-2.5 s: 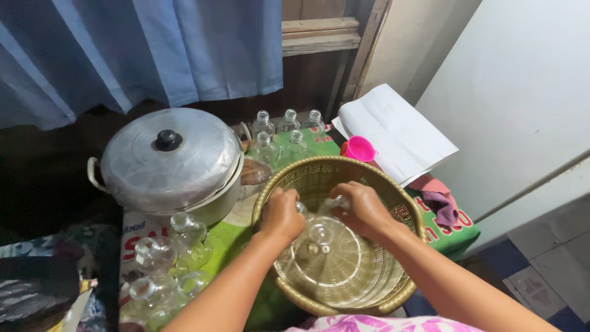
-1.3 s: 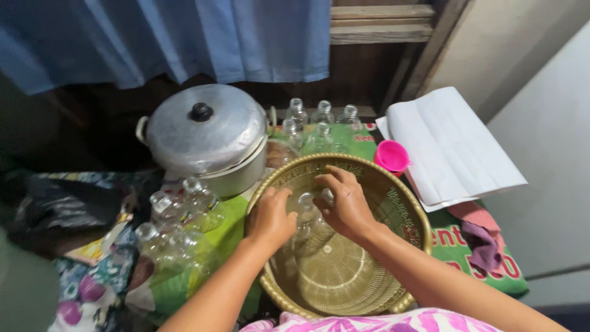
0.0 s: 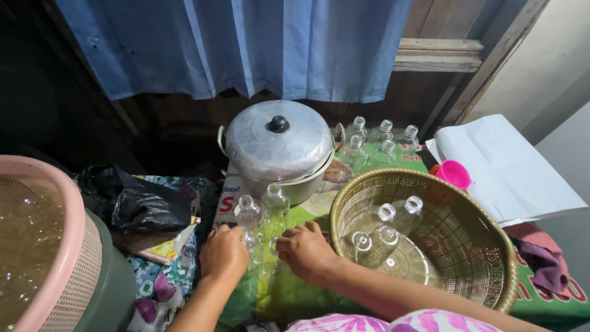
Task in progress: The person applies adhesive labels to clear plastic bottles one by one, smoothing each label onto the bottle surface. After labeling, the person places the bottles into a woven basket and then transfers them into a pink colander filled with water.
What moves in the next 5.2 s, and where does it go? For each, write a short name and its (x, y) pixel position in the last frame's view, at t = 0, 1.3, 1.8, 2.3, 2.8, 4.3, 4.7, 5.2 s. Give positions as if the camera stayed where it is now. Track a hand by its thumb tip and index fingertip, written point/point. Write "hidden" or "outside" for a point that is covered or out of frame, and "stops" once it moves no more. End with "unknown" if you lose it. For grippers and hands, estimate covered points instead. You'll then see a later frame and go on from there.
clear plastic bottle: (246, 254) (401, 223) (373, 270) (373, 266) (370, 266) (371, 255) stops
clear plastic bottle: (270, 258) (418, 248) (406, 249) (398, 251) (399, 248) (404, 249) stops
clear plastic bottle: (249, 215) (249, 215) (249, 215) (249, 215) (249, 215) (250, 231) (316, 166) (441, 229)
clear plastic bottle: (275, 207) (275, 207) (275, 207) (275, 207) (275, 207) (277, 226) (361, 168) (486, 250)
left hand: (243, 242)/(240, 238) (417, 199)/(413, 199) (396, 238)/(398, 236) (393, 246)/(391, 240) (392, 234)/(386, 229) (246, 214)/(247, 206) (306, 149)/(304, 150) (456, 217)/(448, 213)
right hand: (282, 256)/(279, 249) (453, 230)/(454, 224) (438, 239)/(437, 232) (428, 245)/(429, 237) (416, 227)/(418, 217) (287, 205)/(289, 203) (394, 160)/(392, 152) (548, 234)/(534, 220)

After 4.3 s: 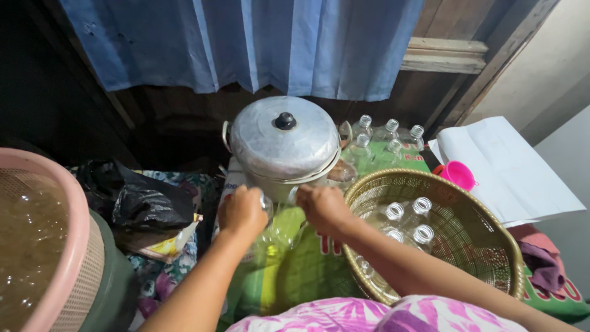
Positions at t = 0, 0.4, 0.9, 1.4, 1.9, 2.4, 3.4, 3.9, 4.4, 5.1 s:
clear plastic bottle: (259, 226) (335, 161) (461, 225) (436, 283) (425, 285) (416, 271) stops
clear plastic bottle: (286, 221) (380, 164) (506, 247) (459, 272) (444, 276) (446, 266) stops
clear plastic bottle: (358, 152) (358, 152) (358, 152) (358, 152) (358, 152) (358, 152) (366, 149) (407, 121) (504, 215) (462, 216)
clear plastic bottle: (389, 157) (389, 157) (389, 157) (389, 157) (389, 157) (389, 157) (396, 154) (448, 120) (537, 206) (482, 245)
left hand: (259, 208)/(259, 200) (331, 142)/(328, 143) (483, 213)/(474, 208) (450, 270)/(449, 272) (442, 269)/(439, 264) (410, 179)/(408, 170) (391, 158)/(380, 148) (439, 120)/(433, 114) (534, 186)/(529, 183) (480, 219)/(482, 213)
right hand: (300, 200)/(301, 198) (420, 155)/(417, 147) (572, 230)/(557, 216) (485, 265)/(480, 261) (483, 267)/(474, 262) (442, 182)/(438, 167) (402, 158)/(402, 152) (469, 116)/(469, 110) (557, 178)/(556, 179) (500, 233)/(498, 226)

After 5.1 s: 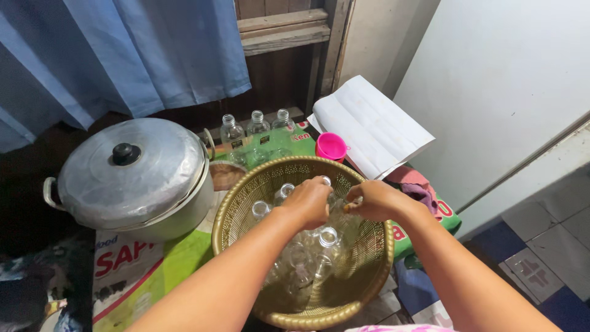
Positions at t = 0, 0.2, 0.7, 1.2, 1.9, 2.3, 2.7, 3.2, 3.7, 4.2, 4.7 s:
clear plastic bottle: (327, 198) (327, 196) (303, 184) stops
clear plastic bottle: (347, 221) (347, 219) (337, 202) stops
clear plastic bottle: (233, 136) (233, 136) (233, 136) (226, 134) (233, 137) (285, 147) (339, 221) (327, 281) (316, 265) (308, 297) (308, 297)
clear plastic bottle: (260, 132) (260, 132) (260, 132) (260, 132) (258, 134) (311, 118) (373, 196) (367, 213) (353, 223) stops
left hand: (324, 206)/(327, 198) (320, 205)/(326, 194) (274, 161)/(275, 153) (239, 141)/(232, 134) (243, 139)/(232, 128) (260, 103)/(259, 104) (325, 176)/(329, 179) (326, 250)/(322, 251) (307, 204)/(308, 204) (278, 135)/(274, 113) (273, 134)/(268, 117)
right hand: (347, 211)/(348, 202) (346, 204)/(345, 196) (306, 162)/(305, 151) (257, 140)/(253, 122) (255, 134)/(257, 123) (316, 94)/(324, 88) (361, 160)/(372, 158) (356, 175)/(367, 174) (332, 180)/(342, 174) (285, 127)/(283, 114) (284, 130)/(283, 126)

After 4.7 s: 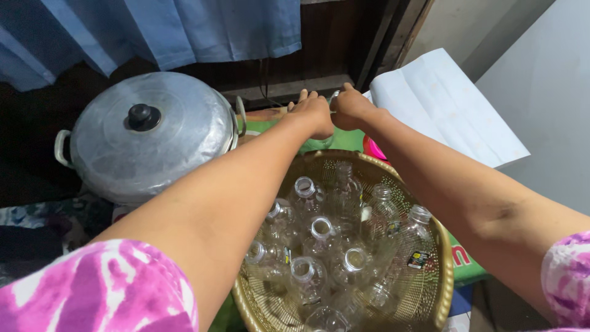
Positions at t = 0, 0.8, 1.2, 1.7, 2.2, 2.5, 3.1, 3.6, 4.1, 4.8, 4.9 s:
gold woven basket: (341, 254) (341, 254) (341, 254) (321, 263) (243, 298) outside outside outside outside outside outside
clear plastic bottle: (332, 111) (358, 215) outside stops
left hand: (322, 127)/(319, 101) (287, 206)/(280, 182) (234, 259)/(209, 230) (219, 302)/(219, 288) outside outside outside outside outside outside outside
right hand: (336, 116)/(335, 110) (371, 182)/(376, 172) (420, 208)/(429, 188) (414, 225)/(413, 223) (322, 257)/(324, 251) (239, 288)/(246, 276) (145, 308)/(155, 291) outside outside outside outside

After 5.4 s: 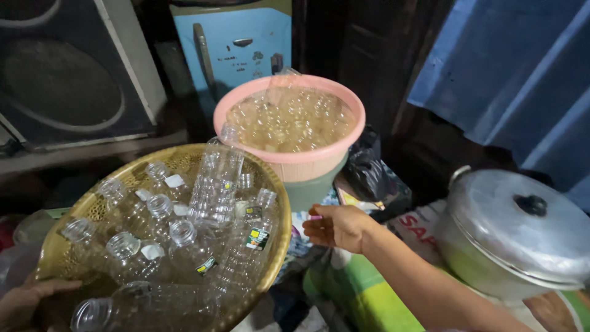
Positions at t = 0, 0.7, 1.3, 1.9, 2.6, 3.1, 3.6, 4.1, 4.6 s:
gold woven basket: (166, 244) (148, 202) (174, 184) (184, 163) (191, 144) (199, 144) (199, 153) (193, 158) (185, 165)
pink colander: (289, 124) (300, 116) (310, 104) (318, 105) (298, 94) stops
green basin: (309, 187) (299, 188) (310, 174) (314, 173) (290, 156) stops
black smartphone: (253, 212) (253, 212) (253, 212) (253, 212) (253, 202) (248, 201) (274, 198) (306, 206) (286, 216)
left hand: (80, 283)/(93, 280) (65, 226)/(69, 215) (100, 198)/(108, 197) (121, 168)/(127, 173) (141, 150)/(144, 151) (153, 159)/(148, 153) (161, 178)/(154, 166) (148, 177)/(147, 177) (124, 176)/(118, 187)
right hand: (319, 207)/(313, 214) (329, 180)/(323, 180) (345, 169)/(339, 170) (357, 175)/(348, 177) (263, 212)/(281, 203) (235, 209)/(265, 187) (275, 221)/(296, 195) (309, 222)/(313, 230) (296, 234)/(305, 228)

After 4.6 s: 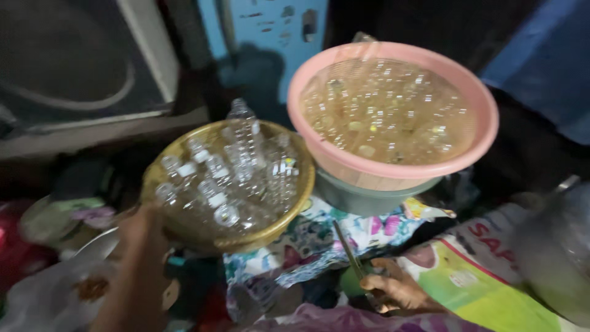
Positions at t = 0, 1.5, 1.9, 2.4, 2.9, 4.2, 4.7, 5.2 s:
gold woven basket: (229, 186) (230, 173) stops
black smartphone: (350, 254) (133, 247) (128, 246) hidden hidden hidden hidden hidden
black plastic bag: hidden hidden hidden hidden (455, 204) (525, 198) (547, 264) (523, 263)
left hand: (153, 199)/(146, 207) (171, 234)/(177, 242) (169, 249)/(178, 256) (200, 114)/(177, 93) (354, 113)/(352, 91) (535, 174)/(547, 159) (534, 280)/(547, 247) (417, 245)/(417, 244)
right hand: (366, 284)/(371, 266) (228, 303)/(217, 287) (222, 244)/(214, 233) (370, 239)/(364, 240) (448, 178)/(483, 156) (568, 152)/(555, 144) outside/(587, 269) (524, 198)/(512, 195)

